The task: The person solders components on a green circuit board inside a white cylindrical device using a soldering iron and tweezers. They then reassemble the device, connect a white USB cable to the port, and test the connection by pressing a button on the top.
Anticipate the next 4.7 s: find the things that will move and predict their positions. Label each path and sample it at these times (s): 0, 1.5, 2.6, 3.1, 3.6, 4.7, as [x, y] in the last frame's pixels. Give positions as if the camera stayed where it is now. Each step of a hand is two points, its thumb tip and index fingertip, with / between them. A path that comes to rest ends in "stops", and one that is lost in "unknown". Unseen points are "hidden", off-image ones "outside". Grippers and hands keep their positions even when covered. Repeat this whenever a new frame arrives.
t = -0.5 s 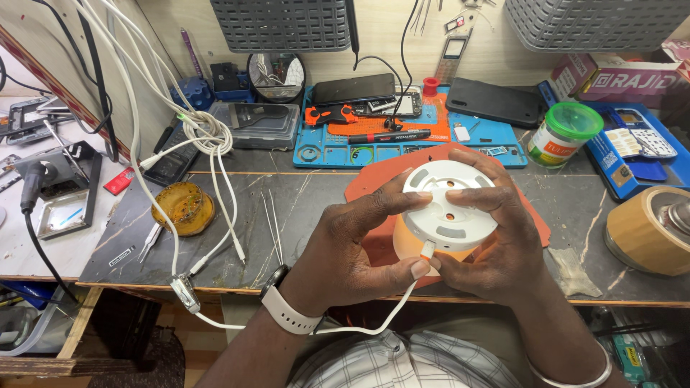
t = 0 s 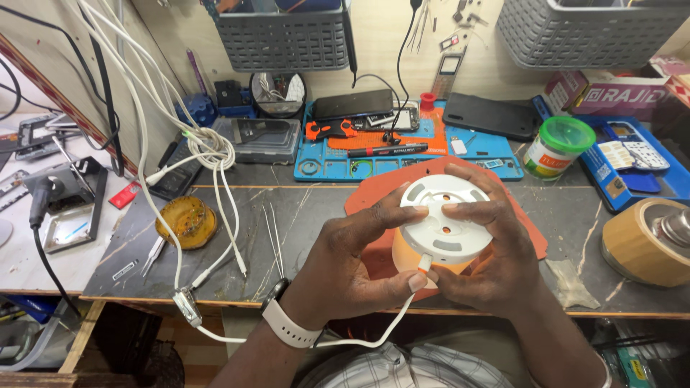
white round lamp base with circuit board: [445, 219] [447, 220] [445, 220] [449, 220] [449, 219] [374, 224]
white cylindrical lamp shade: [416, 254] [417, 254] [416, 254] [423, 258] [423, 259] [447, 239]
white USB cable: [390, 329] [393, 329] [392, 329] [387, 340] [255, 350] [220, 345]
left hand: [423, 284]/[422, 208] [423, 285]/[424, 210] [421, 283]/[423, 210] [438, 321]/[401, 197] [426, 327]/[398, 341] [334, 196]/[372, 193]
right hand: [428, 268]/[447, 209] [429, 270]/[449, 209] [430, 269]/[448, 208] [433, 270]/[452, 208] [432, 271]/[454, 209] [451, 287]/[449, 186]

